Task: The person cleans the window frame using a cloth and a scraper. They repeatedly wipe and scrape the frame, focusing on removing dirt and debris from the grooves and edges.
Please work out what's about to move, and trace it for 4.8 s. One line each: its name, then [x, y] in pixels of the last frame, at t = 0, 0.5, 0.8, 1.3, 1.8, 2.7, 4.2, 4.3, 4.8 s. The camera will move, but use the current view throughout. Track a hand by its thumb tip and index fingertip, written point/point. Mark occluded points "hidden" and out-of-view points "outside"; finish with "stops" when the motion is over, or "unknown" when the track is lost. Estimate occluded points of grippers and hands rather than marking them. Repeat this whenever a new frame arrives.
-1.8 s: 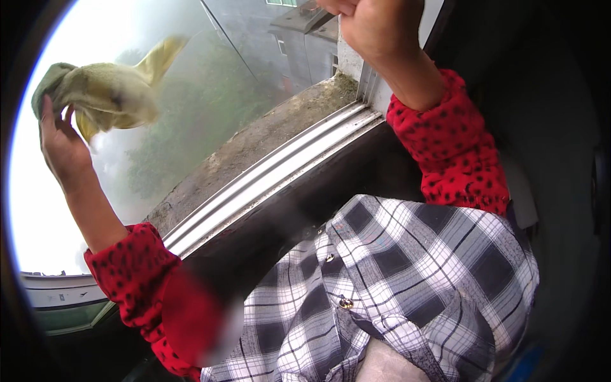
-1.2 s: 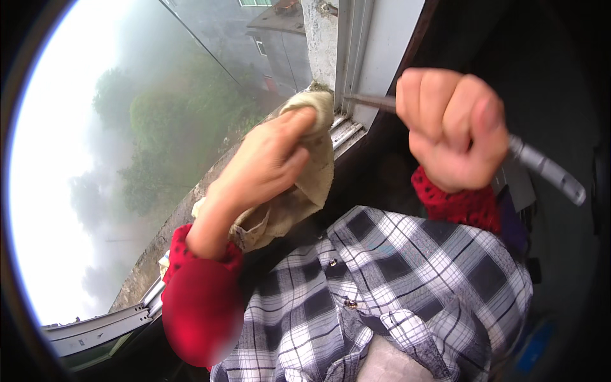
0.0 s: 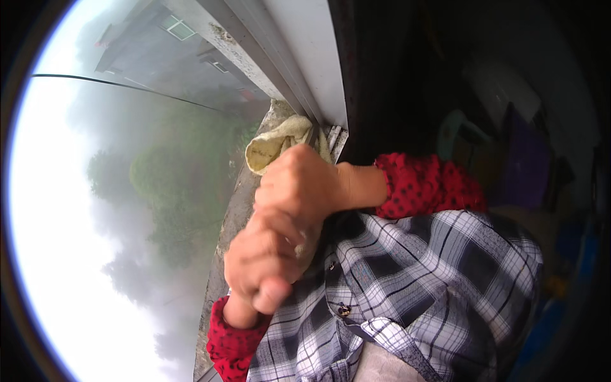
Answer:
pale yellow cloth: [286, 141] [286, 165] [285, 152] [286, 185] [285, 233] [287, 159] [283, 234] [286, 137] [271, 147]
long metal scraper knife: [284, 205] [265, 224] [272, 212] hidden hidden hidden hidden hidden hidden
left hand: [303, 290]/[298, 274] [265, 324]/[255, 319] [291, 301]/[275, 293] [179, 255]/[216, 303] [202, 206]/[235, 257] [265, 269]/[256, 278] [209, 290]/[233, 285] [277, 330]/[258, 291] [303, 248]/[279, 252]
right hand: [270, 221]/[277, 207] [237, 265]/[244, 248] [244, 235]/[258, 219] [227, 254]/[229, 248] [233, 210]/[243, 201] [234, 234]/[246, 220] [215, 226]/[233, 209] [225, 227]/[238, 210] [255, 198]/[271, 189]

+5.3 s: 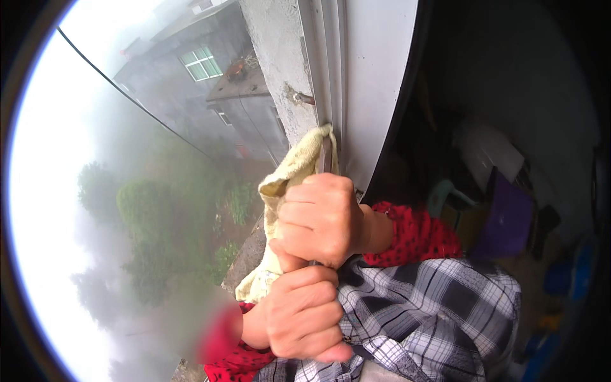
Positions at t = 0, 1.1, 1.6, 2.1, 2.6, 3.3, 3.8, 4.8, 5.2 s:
pale yellow cloth: [281, 191] [251, 117] [238, 39] [114, 59] hidden hidden hidden hidden hidden
long metal scraper knife: [317, 224] [151, 19] outside hidden hidden hidden hidden hidden hidden
left hand: [362, 351]/[318, 326] [265, 197]/[217, 157] [143, 1]/outside unknown
right hand: [282, 243]/[305, 236] [136, 61]/[150, 27] outside unknown

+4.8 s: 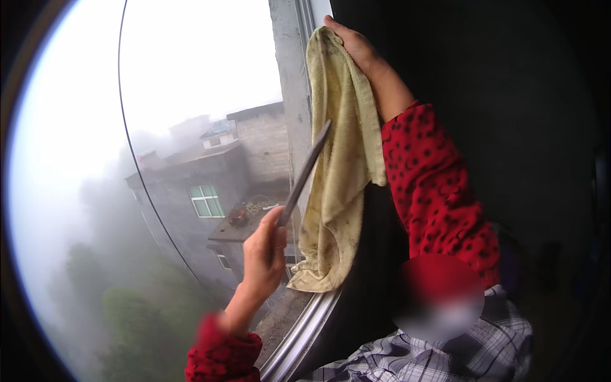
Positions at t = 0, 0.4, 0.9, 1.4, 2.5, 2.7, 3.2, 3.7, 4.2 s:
pale yellow cloth: [339, 158] [320, 215] [319, 202] [307, 221] [233, 145] [239, 144] [302, 149] [313, 228] [316, 199]
long metal scraper knife: [301, 181] [304, 202] [306, 215] [291, 228] hidden hidden hidden hidden hidden
left hand: [283, 228]/[279, 207] [307, 229]/[304, 215] [307, 223]/[303, 213] [291, 235]/[289, 226] [248, 31]/[251, 29] [244, 46]/[247, 37] [289, 155]/[291, 143] [288, 234]/[292, 224] [299, 184]/[302, 174]
right hand: [323, 18]/[315, 38] [304, 179]/[314, 169] [352, 186]/[352, 184] [335, 194]/[337, 190] [311, 192]/[317, 180] [315, 191]/[319, 179] [338, 184]/[344, 174] [349, 183]/[353, 174] [380, 197]/[383, 189]

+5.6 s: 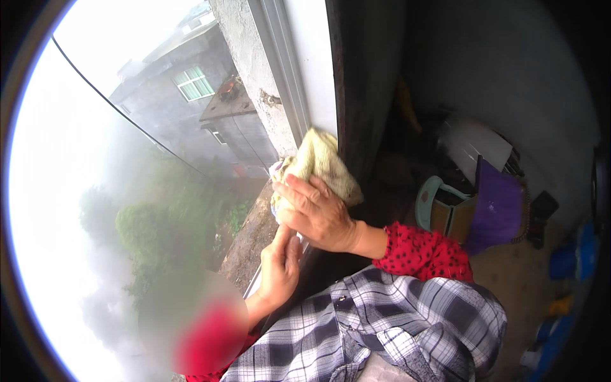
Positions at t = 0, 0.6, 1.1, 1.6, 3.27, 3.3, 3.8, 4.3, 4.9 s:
pale yellow cloth: [320, 170] [319, 184] [327, 232] [326, 231] [325, 232] [322, 234] [314, 240] stops
long metal scraper knife: [296, 234] [351, 152] [421, 169] [372, 211] [376, 201] [371, 199] [355, 205] [350, 170] [334, 161]
left hand: [294, 239]/[292, 216] [325, 210]/[315, 174] [296, 238]/[299, 238] [345, 260]/[340, 255] [361, 285]/[350, 269] [360, 285]/[349, 270] [364, 288]/[350, 276] [364, 288]/[351, 277] [368, 290]/[361, 274]
right hand: [290, 218]/[285, 211] [327, 160]/[323, 159] [432, 134]/[393, 168] [345, 191]/[354, 185] [349, 160]/[350, 171] [346, 162]/[348, 172] [316, 187]/[334, 192] [315, 155]/[330, 173] [308, 153]/[324, 173]

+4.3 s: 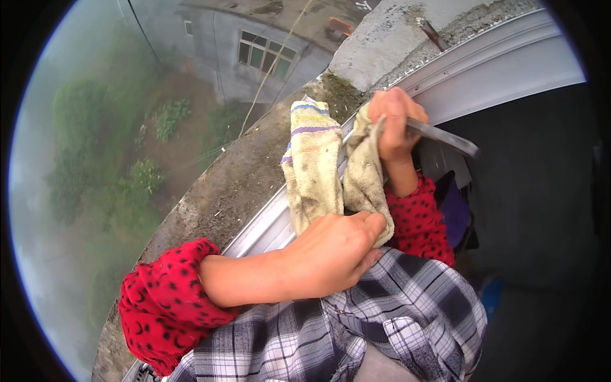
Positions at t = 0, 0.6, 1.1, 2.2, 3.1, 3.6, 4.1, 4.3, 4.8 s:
pale yellow cloth: [339, 177] [335, 177] [341, 196] [347, 224] [363, 218] [345, 195] [357, 198] [363, 199] [352, 223]
long metal scraper knife: [415, 126] [405, 107] [425, 132] [406, 137] [417, 158] [298, 168] [293, 162] [285, 167] [283, 171]
left hand: [376, 254]/[366, 237] [372, 256]/[369, 235] [304, 187]/[305, 160] [308, 273]/[292, 263] [354, 241]/[377, 164] [267, 191]/[264, 170] [194, 193]/[194, 155] [169, 203]/[189, 162] [226, 213]/[222, 170]
right hand: [391, 88]/[384, 114] [382, 81]/[381, 111] [404, 97]/[395, 130] [390, 108]/[384, 150] [378, 112]/[381, 123] [361, 157]/[378, 125] [407, 114]/[390, 127] [417, 110]/[391, 118] [346, 172]/[335, 121]

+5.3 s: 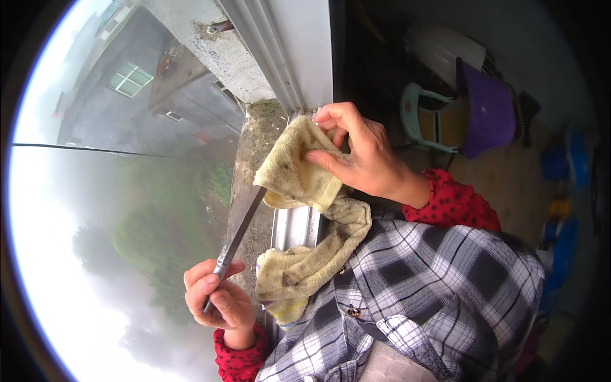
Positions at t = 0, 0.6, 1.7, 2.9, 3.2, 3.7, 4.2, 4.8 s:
pale yellow cloth: [320, 205] [310, 198] [349, 230] [362, 235] [369, 231] [347, 230] [348, 231] [335, 230]
long metal scraper knife: [241, 231] [280, 221] [291, 196] [304, 198] [315, 194] [279, 196] [281, 194] [267, 194]
left hand: [215, 303]/[205, 272] [274, 275]/[277, 274] [292, 231]/[287, 213] [371, 260]/[322, 273] [423, 273]/[342, 266] [290, 254]/[272, 274] [202, 289]/[259, 269] [165, 259]/[232, 266]
right hand: [312, 153]/[318, 115] [314, 196]/[298, 148] [280, 181]/[281, 178] [274, 218]/[288, 197] [278, 214]/[294, 201] [269, 197]/[276, 189] [279, 189]/[282, 180] [281, 187]/[278, 178]

